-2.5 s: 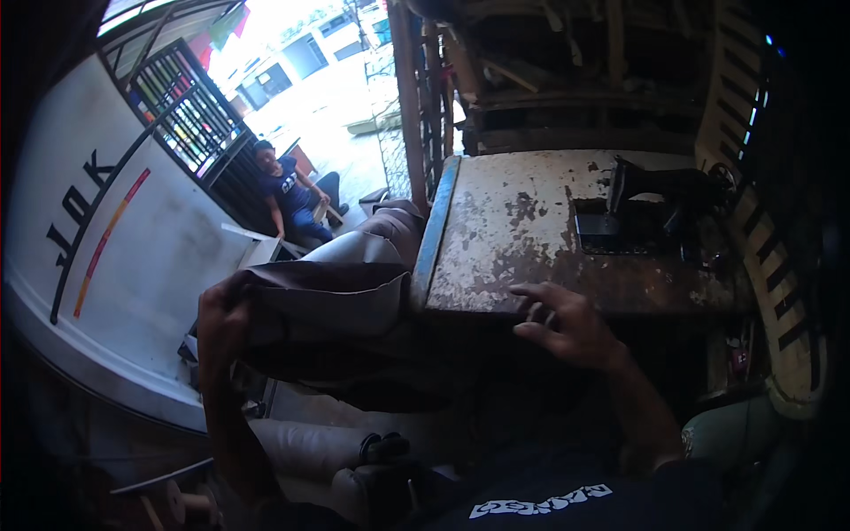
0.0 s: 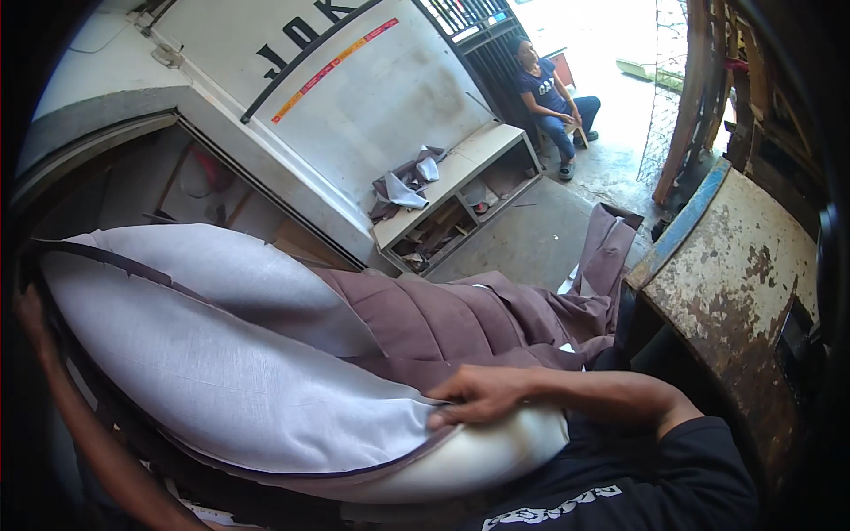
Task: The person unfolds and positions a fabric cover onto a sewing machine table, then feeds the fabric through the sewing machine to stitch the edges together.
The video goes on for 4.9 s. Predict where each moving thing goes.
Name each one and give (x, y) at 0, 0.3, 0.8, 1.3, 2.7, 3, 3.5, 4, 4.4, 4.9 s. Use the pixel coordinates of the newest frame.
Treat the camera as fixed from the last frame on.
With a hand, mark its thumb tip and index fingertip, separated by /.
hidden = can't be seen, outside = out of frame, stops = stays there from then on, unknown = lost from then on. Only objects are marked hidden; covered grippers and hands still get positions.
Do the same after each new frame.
brown and white upholstery cover: (312, 352) (292, 368) (277, 373) (286, 350) (727, 335) (726, 350) (714, 339) (716, 337) (696, 333) (735, 342)
right hand: (432, 410)/(427, 406) (438, 367)/(423, 366) (424, 381)/(424, 376) (500, 331)/(494, 321) (796, 232)/(799, 222) (766, 407)/(782, 402) (697, 369)/(698, 367) (723, 389)/(726, 388) (695, 397)/(695, 400) (752, 405)/(746, 408)

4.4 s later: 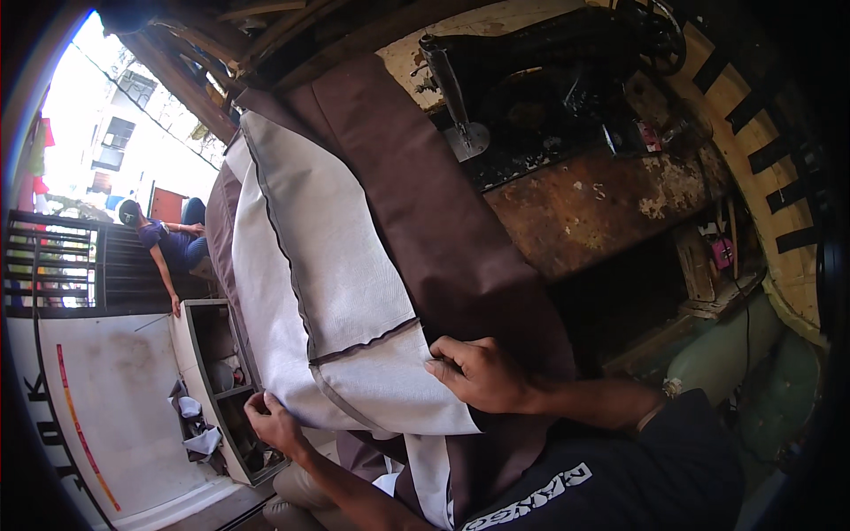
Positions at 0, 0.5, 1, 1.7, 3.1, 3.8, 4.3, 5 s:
brown and white upholstery cover: (372, 305) (385, 287) (389, 261) (394, 259) (393, 265) (391, 273) (373, 253) (366, 250)
left hand: (263, 392)/(262, 391) (391, 229)/(398, 207) (381, 202)/(389, 194) (423, 171)/(426, 159) (434, 190)/(442, 176) (437, 183)/(437, 174) (466, 251)/(477, 223) (514, 300)/(502, 241)
right hand: (425, 367)/(434, 360) (489, 270)/(492, 274) (502, 299)/(505, 295) (513, 300)/(508, 276) (506, 323)/(500, 297) (511, 319)/(500, 294) (511, 323)/(502, 277) (468, 87)/(469, 73)

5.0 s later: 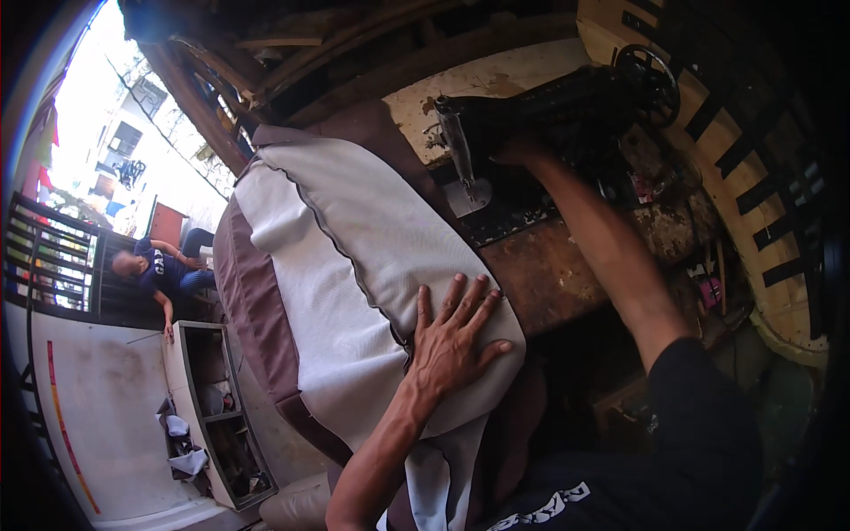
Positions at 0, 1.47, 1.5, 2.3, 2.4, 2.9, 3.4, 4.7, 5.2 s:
brown and white upholstery cover: (365, 299) (368, 297) (370, 295) (374, 281) (375, 279) (366, 274) (376, 283) stops
left hand: (505, 347)/(493, 293) (481, 254)/(471, 206) (482, 252)/(472, 204) (481, 245)/(477, 204) (483, 243)/(481, 202) (479, 245)/(473, 202) (481, 246)/(467, 210) (477, 244)/(467, 208) (481, 241)/(473, 204)
right hand: (466, 142)/(467, 127) (405, 126)/(402, 111) (407, 124)/(403, 109) (422, 116)/(426, 124) (447, 104)/(447, 128) (471, 180)/(478, 178) (480, 209)/(487, 206) (475, 163)/(475, 163) (467, 161)/(456, 137)

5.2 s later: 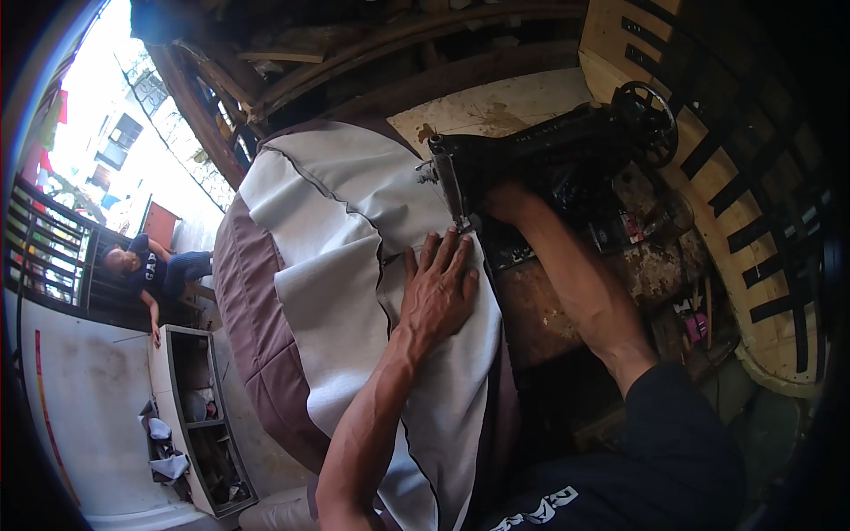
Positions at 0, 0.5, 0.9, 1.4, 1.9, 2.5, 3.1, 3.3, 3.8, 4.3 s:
brown and white upholstery cover: (365, 299) (376, 298) (372, 299) (342, 288) (366, 299) (366, 299) (366, 299) (366, 299) (366, 299) (358, 291)
black sewing machine handwheel: (645, 122) (629, 106) (637, 118) (645, 123) stops
left hand: (469, 274)/(462, 236) (468, 273)/(462, 235) (467, 275)/(461, 238) (421, 277)/(417, 247) (330, 481)/(334, 485) (300, 460)/(309, 464) (273, 426)/(283, 434) (276, 425)/(287, 432) (290, 464)/(303, 467) (241, 362)/(247, 370)
right hand: (460, 192)/(450, 166) (607, 65)/(616, 70) (651, 92)/(652, 105) (534, 429)/(532, 410) (559, 391)/(561, 385) (486, 334)/(493, 330) (480, 336)/(489, 334) (476, 329)/(485, 328) (473, 323)/(479, 319) (488, 344)/(493, 339)

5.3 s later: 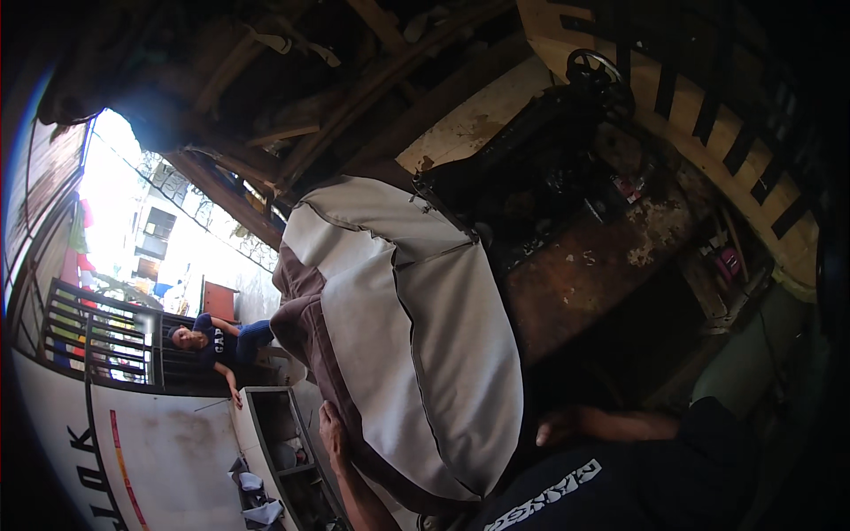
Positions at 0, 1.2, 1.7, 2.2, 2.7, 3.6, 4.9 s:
brown and white upholstery cover: (398, 332) (413, 342) (406, 345) (404, 340) (405, 340) (402, 338) (421, 341)
left hand: (323, 403)/(325, 403) (349, 381)/(352, 388) (345, 378)/(345, 388) (349, 382)/(350, 396) (343, 382)/(343, 394) (498, 301)/(485, 265) (511, 306)/(495, 267)
right hand: (522, 448)/(514, 448) (546, 391)/(547, 398) (550, 407)/(547, 413) (543, 399)/(520, 391) (547, 418)/(531, 406) (557, 420)/(535, 410) (453, 199)/(446, 195)

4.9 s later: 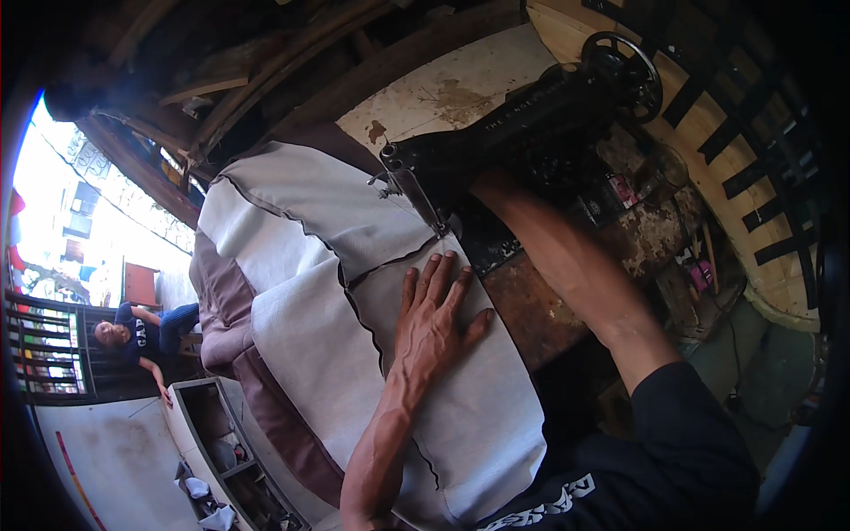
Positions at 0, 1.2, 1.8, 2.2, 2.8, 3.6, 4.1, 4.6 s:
brown and white upholstery cover: (361, 332) (357, 320) (367, 317) (361, 322) (356, 326) (350, 318) (348, 318) (353, 305)
left hand: (483, 312)/(466, 265) (481, 298)/(461, 250) (486, 294)/(466, 246) (489, 303)/(471, 258) (491, 308)/(473, 261) (493, 306)/(472, 259) (490, 310)/(468, 264) (480, 301)/(461, 254)
right hand: (414, 176)/(405, 169) (443, 184)/(433, 151) (584, 2)/(599, 6) (612, 21)/(619, 30) (619, 40)/(625, 45) (436, 143)/(429, 147) (401, 182)/(391, 164) (390, 179)/(382, 153)

